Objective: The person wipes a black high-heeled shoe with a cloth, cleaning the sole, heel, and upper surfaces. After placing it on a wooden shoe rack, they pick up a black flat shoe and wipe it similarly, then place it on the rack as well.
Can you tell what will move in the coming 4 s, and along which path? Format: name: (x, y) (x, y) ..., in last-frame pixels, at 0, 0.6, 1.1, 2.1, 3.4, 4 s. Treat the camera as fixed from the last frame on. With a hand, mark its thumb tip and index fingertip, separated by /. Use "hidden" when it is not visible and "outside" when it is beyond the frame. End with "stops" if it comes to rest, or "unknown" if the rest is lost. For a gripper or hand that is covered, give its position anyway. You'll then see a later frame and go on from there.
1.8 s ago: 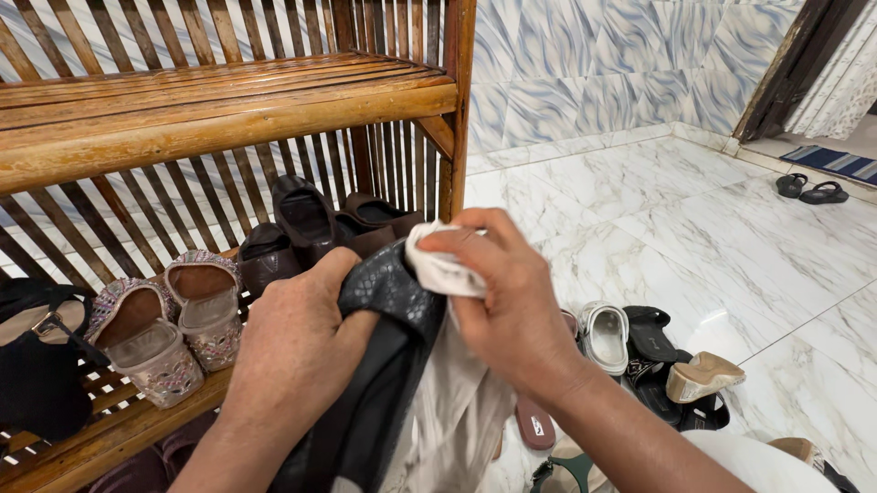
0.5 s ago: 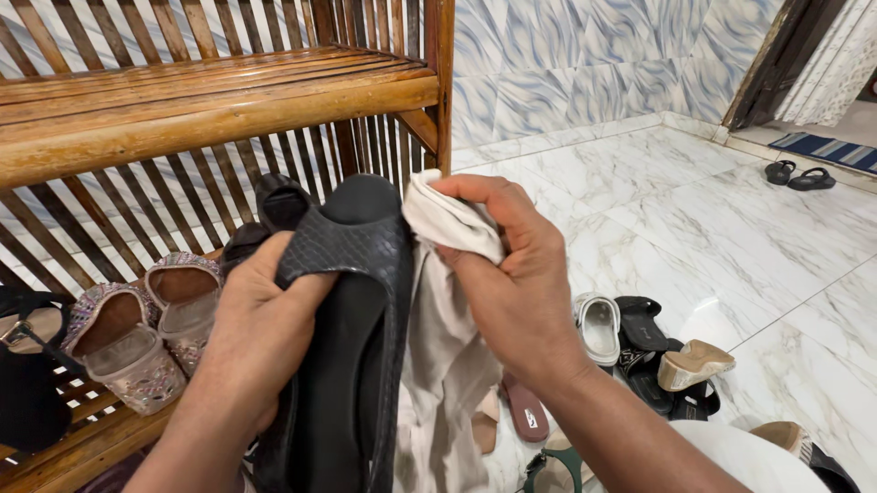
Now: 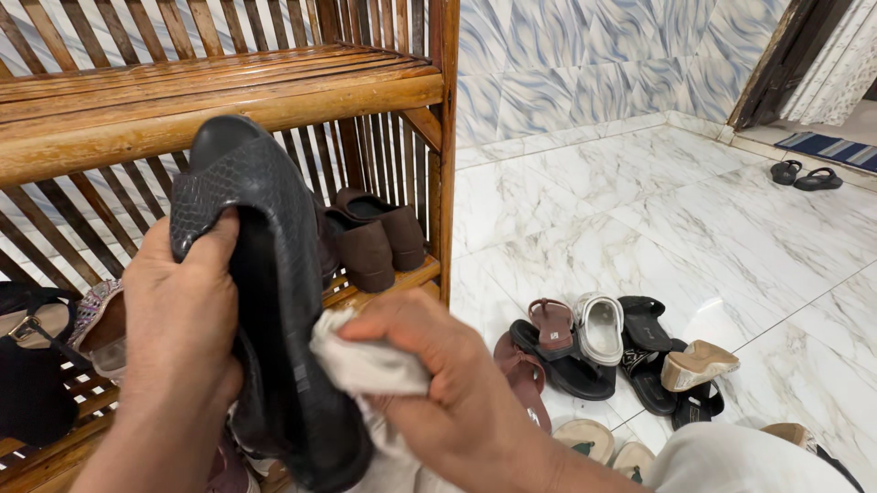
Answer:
black textured peep-toe slingback shoe: (271, 301) (328, 290) (300, 293) (340, 325) (320, 286) (231, 230)
off-white cloth: (384, 404) (463, 400) (458, 385) (433, 332) (461, 324) (350, 410)
left hand: (231, 213)/(243, 212) (145, 184)/(298, 178) (135, 175)/(305, 191) (262, 219)/(353, 248) (184, 173)/(337, 199) (42, 147)/(211, 137)
right hand: (358, 385)/(336, 335) (409, 296)/(384, 278) (432, 233)/(422, 262) (443, 250)/(445, 201) (474, 220)/(466, 206) (359, 402)/(323, 372)

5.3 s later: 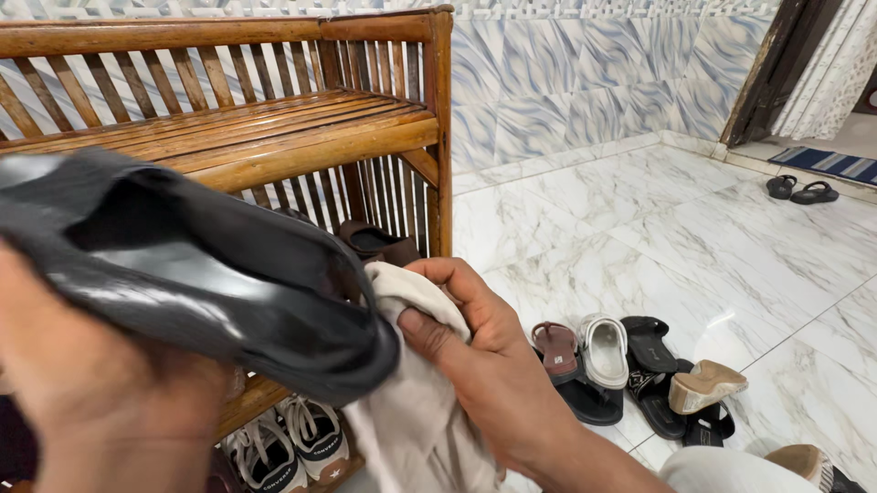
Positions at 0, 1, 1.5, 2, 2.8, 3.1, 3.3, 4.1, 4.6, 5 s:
black textured peep-toe slingback shoe: (185, 267) (368, 329) (389, 414) (381, 335) (279, 290) (336, 313) (366, 317) (358, 356) (375, 363) (375, 372)
off-white cloth: (411, 397) (470, 346) (421, 312) (475, 358) (416, 426) (455, 386) (457, 408) (452, 444) (502, 414) (491, 422)
left hand: outside/(107, 181) (385, 336)/(386, 321) (406, 369)/(401, 329) (355, 366)/(366, 308) (279, 294)/(275, 273) (321, 325)/(327, 271) (347, 342)/(354, 277) (344, 291)/(334, 231) (376, 320)/(372, 241) (362, 319)/(377, 248)
right hand: (406, 318)/(398, 288) (463, 267)/(456, 237) (417, 310)/(391, 268) (490, 269)/(459, 227) (418, 404)/(382, 386) (437, 303)/(420, 292) (399, 315)/(422, 307) (402, 311)/(424, 350) (432, 272)/(458, 333) (437, 277)/(434, 314)

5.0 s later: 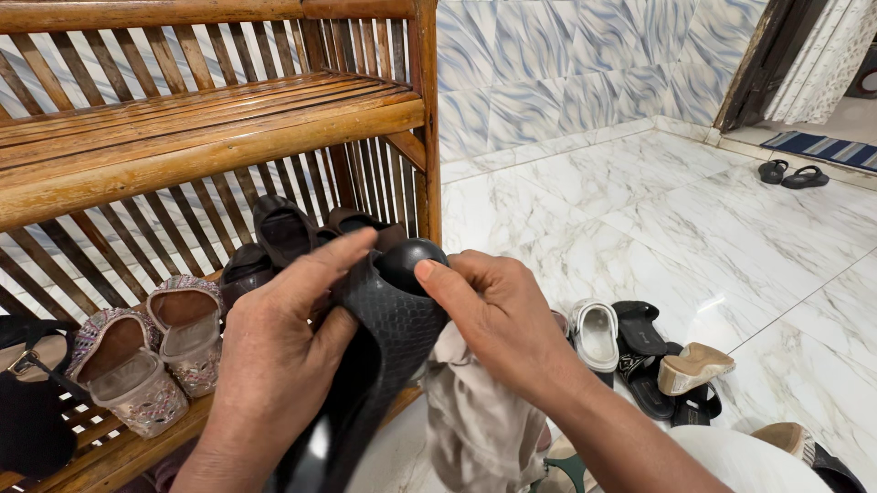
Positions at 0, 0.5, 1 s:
black textured peep-toe slingback shoe: (363, 363) (352, 363) (321, 370)
off-white cloth: (480, 411) (467, 360) (357, 348)
left hand: (350, 309)/(364, 238) (323, 277)/(331, 264) (293, 252)/(297, 274)
right hand: (425, 267)/(423, 305) (452, 263)/(460, 239) (361, 369)/(343, 324)

